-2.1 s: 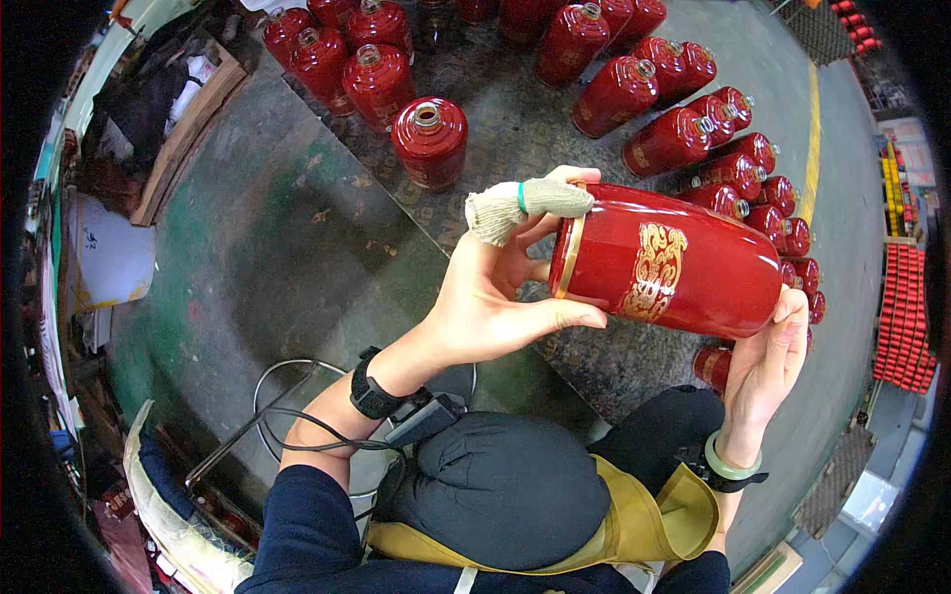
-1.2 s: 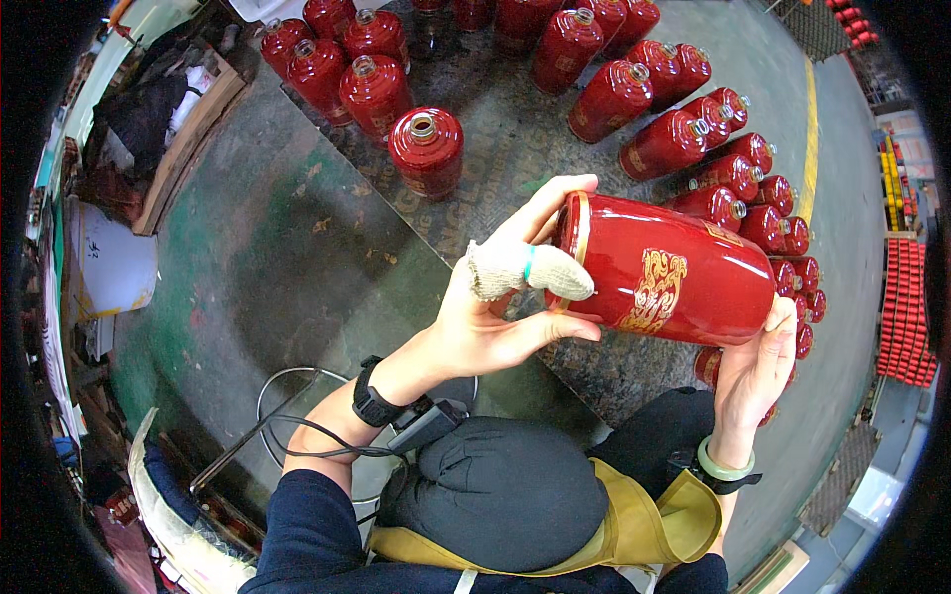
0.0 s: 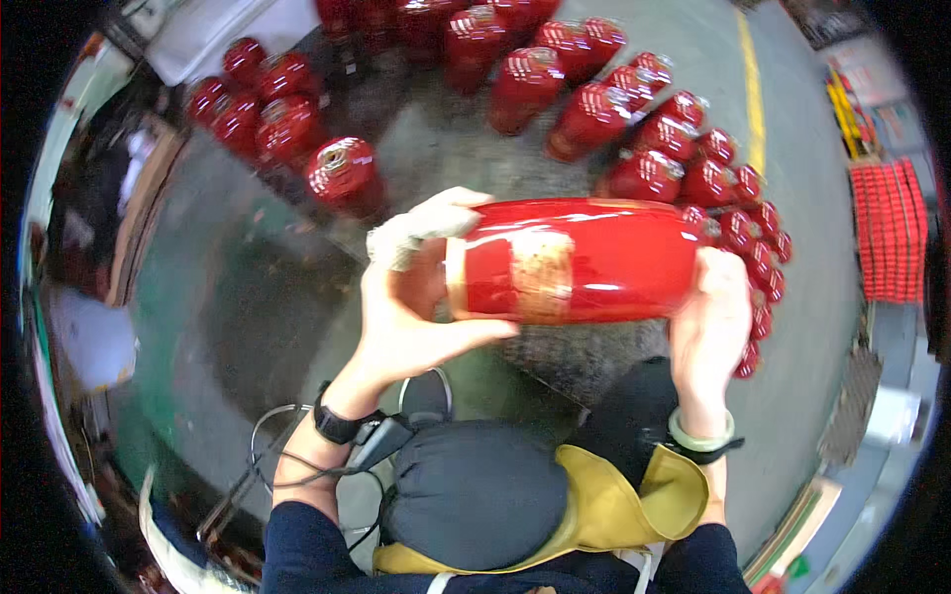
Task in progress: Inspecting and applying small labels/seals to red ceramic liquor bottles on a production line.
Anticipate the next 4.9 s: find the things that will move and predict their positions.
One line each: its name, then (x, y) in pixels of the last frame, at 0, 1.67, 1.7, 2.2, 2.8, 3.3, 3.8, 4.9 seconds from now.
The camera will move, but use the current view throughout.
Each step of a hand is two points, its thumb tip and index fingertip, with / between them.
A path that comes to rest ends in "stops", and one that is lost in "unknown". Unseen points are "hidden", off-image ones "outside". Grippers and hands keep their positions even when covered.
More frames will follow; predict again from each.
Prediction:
red ceramic liquor bottle: (572, 260) (638, 334) stops
red ceramic liquor bottle: (346, 178) (447, 235) (461, 240) (532, 266) (547, 267) (537, 261) (539, 268) (559, 224)
left hand: (512, 338)/(478, 219) (455, 253)/(454, 213) (469, 262)/(473, 219) (540, 271)/(540, 237) (561, 265)/(555, 244) (473, 206)/(547, 221) (467, 206)/(554, 221) (526, 332)/(457, 206)
right hand: (711, 268)/(697, 263) (653, 196)/(619, 209) (636, 172)/(597, 186) (612, 98)/(574, 116) (615, 94)/(582, 114) (620, 92)/(589, 113) (610, 93)/(583, 112) (706, 233)/(696, 216)

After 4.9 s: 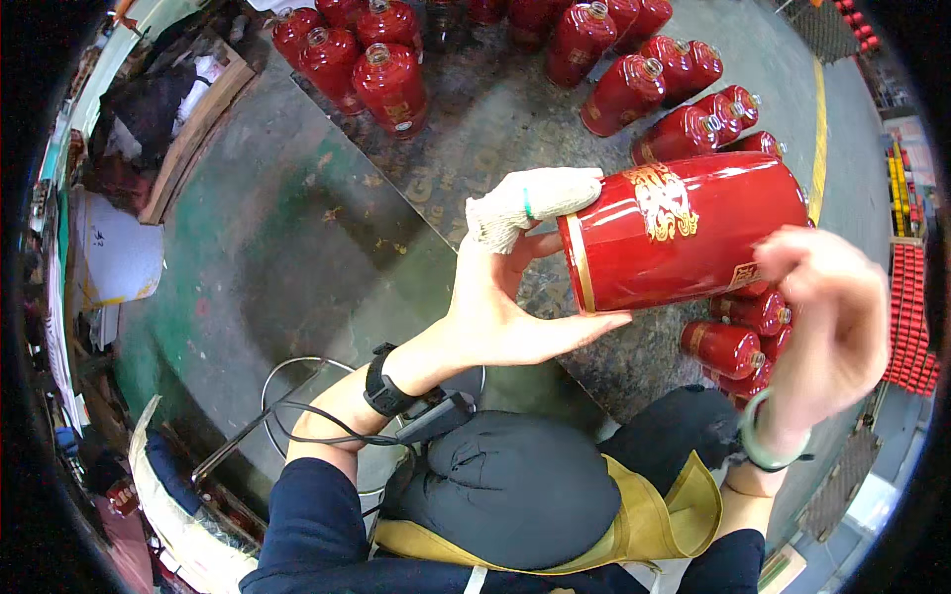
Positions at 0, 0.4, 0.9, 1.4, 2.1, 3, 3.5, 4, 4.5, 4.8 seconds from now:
red ceramic liquor bottle: (684, 230) (678, 226) (678, 225) (671, 230) (685, 229) (686, 244) (684, 250) (685, 259) (672, 265) (670, 265)
left hand: (610, 327)/(587, 189) (616, 322)/(588, 185) (617, 318)/(589, 183) (609, 314)/(585, 188) (614, 310)/(618, 237) (614, 316)/(588, 169) (617, 314)/(598, 188) (615, 326)/(613, 210) stops
right hand: (798, 270)/(795, 254) (644, 270)/(644, 268) (641, 270)/(640, 263) (809, 241)/(795, 217) (827, 257)/(810, 242) (819, 262)/(799, 249) (819, 269)/(803, 263) (847, 232)/(835, 228) (640, 277)/(655, 258) (639, 279)/(658, 262)

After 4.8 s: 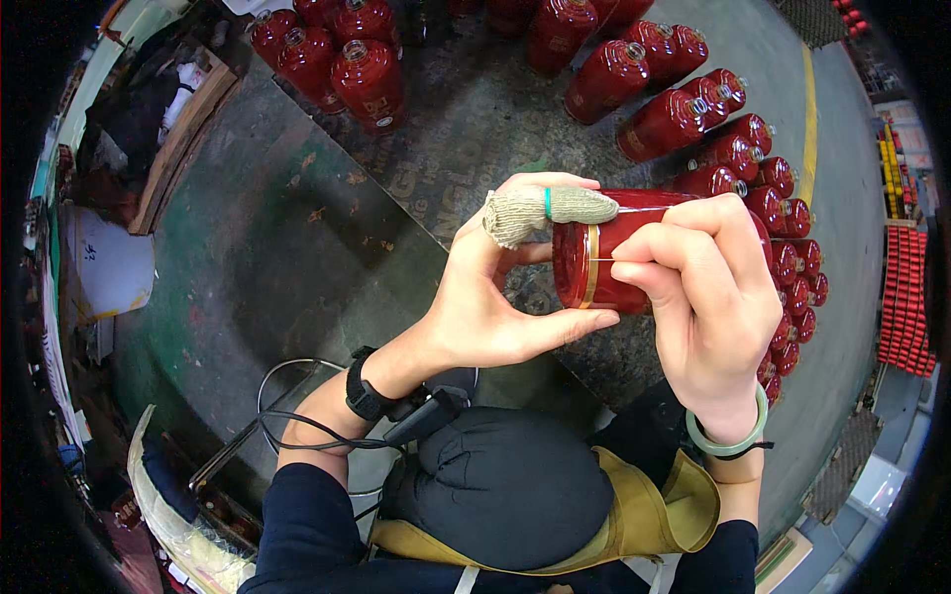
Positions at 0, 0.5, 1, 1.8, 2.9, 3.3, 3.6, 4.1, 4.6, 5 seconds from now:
red ceramic liquor bottle: (658, 249) (661, 251) (660, 250) (655, 249) (651, 223) (654, 227) (654, 228) (652, 234) (655, 239) (658, 245)
left hand: (603, 321)/(599, 197) (601, 321)/(599, 198) (602, 319)/(594, 194) (602, 310)/(590, 194) (572, 252)/(554, 183) (573, 219)/(582, 192) (575, 216)/(564, 156) (576, 294)/(563, 163) (582, 291)/(571, 182) (586, 310)/(570, 173)

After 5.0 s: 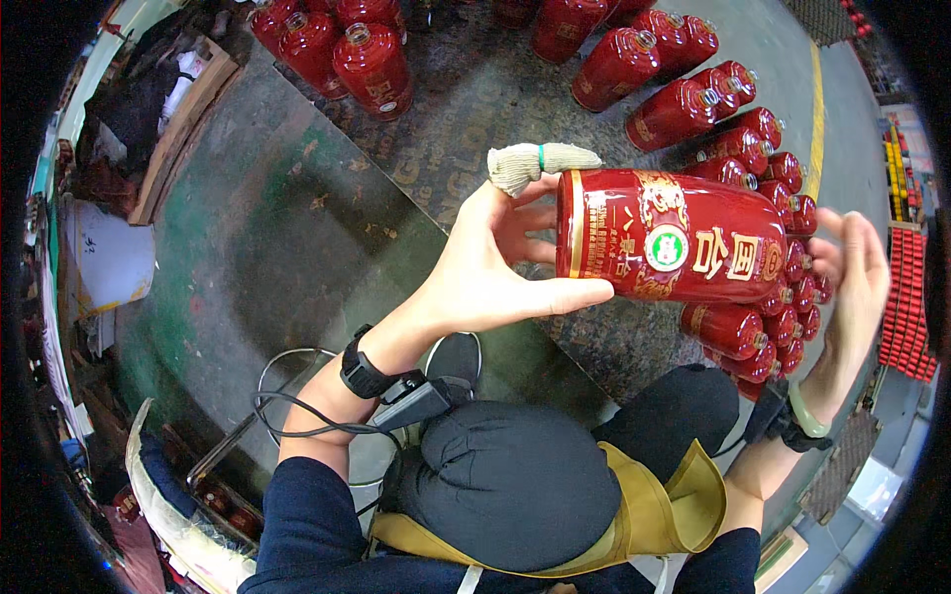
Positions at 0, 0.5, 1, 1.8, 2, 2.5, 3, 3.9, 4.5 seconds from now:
red ceramic liquor bottle: (672, 236) (660, 237) (660, 240) (657, 240) (660, 221) (674, 221) (668, 220) (670, 256) (724, 277)
left hand: (597, 301)/(582, 160) (598, 298)/(578, 168) (601, 301)/(580, 170) (598, 290)/(579, 172) (588, 269)/(560, 154) (598, 303)/(585, 155) (579, 268)/(597, 168) (577, 299)/(581, 201) (404, 139)/(355, 101)
right hand: (851, 210)/(832, 205) (633, 236)/(636, 216) (620, 250)/(634, 219) (637, 253)/(652, 233) (811, 210)/(798, 210) (804, 257)/(785, 249) (804, 263)/(784, 253) (798, 284)/(774, 276) (753, 278)/(747, 285)

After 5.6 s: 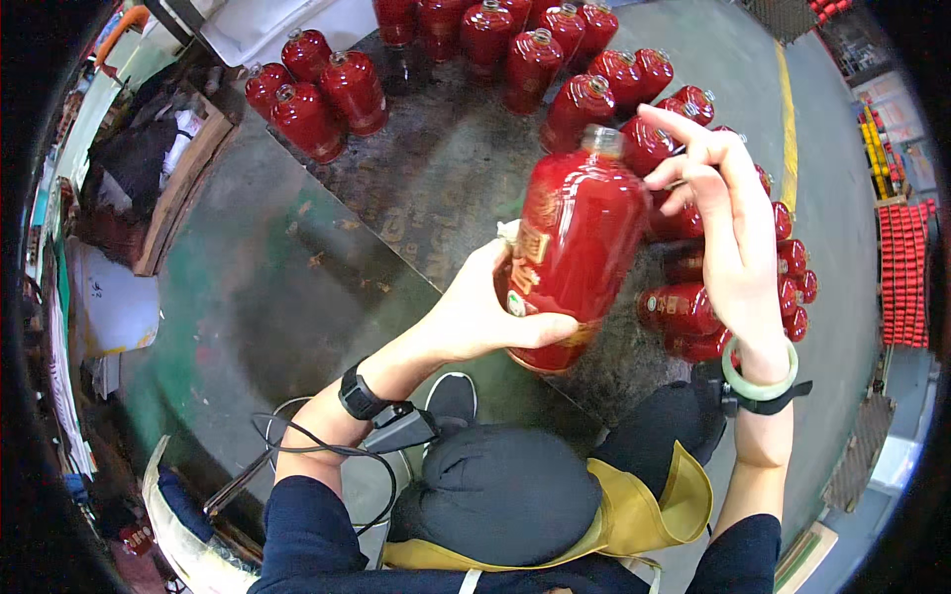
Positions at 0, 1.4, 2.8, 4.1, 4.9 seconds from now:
red ceramic liquor bottle: (572, 252) (659, 244) (635, 264) (632, 275) (637, 268)
right hand: (704, 160)/(681, 178) (786, 195)/(760, 192) (811, 235)/(798, 222) (591, 298)/(608, 267) (589, 306)/(601, 270)

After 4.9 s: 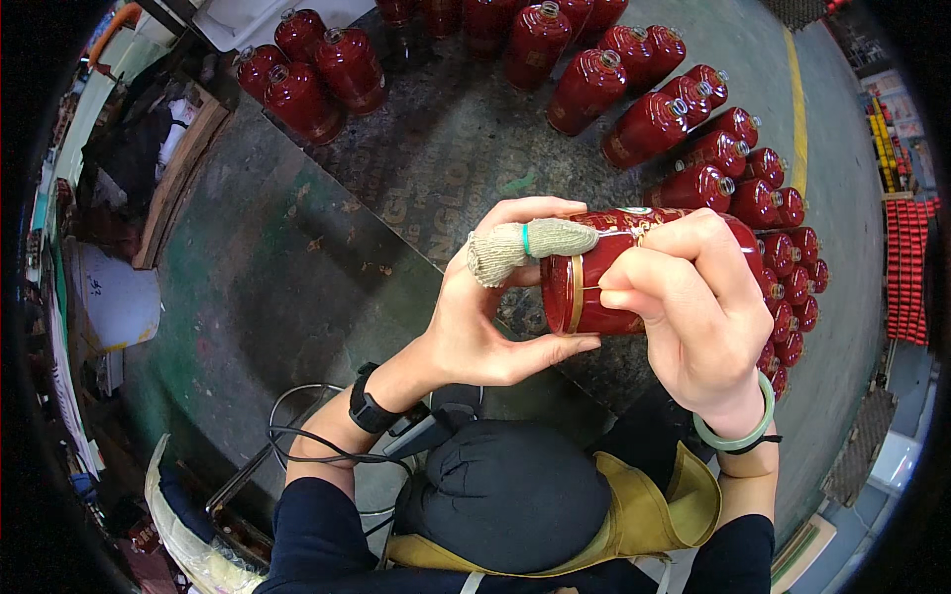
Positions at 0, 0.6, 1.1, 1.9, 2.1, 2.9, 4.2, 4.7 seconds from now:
red ceramic liquor bottle: (655, 261) (658, 256) (663, 251) (659, 244) (653, 248) (653, 259) (666, 240) (657, 247)
right hand: (603, 301)/(617, 264) (802, 250)/(785, 239) (825, 285)/(809, 272) (794, 271)/(776, 262) (789, 273)/(768, 263) (803, 286)/(779, 269) (734, 249)/(725, 251) (695, 247)/(690, 249)

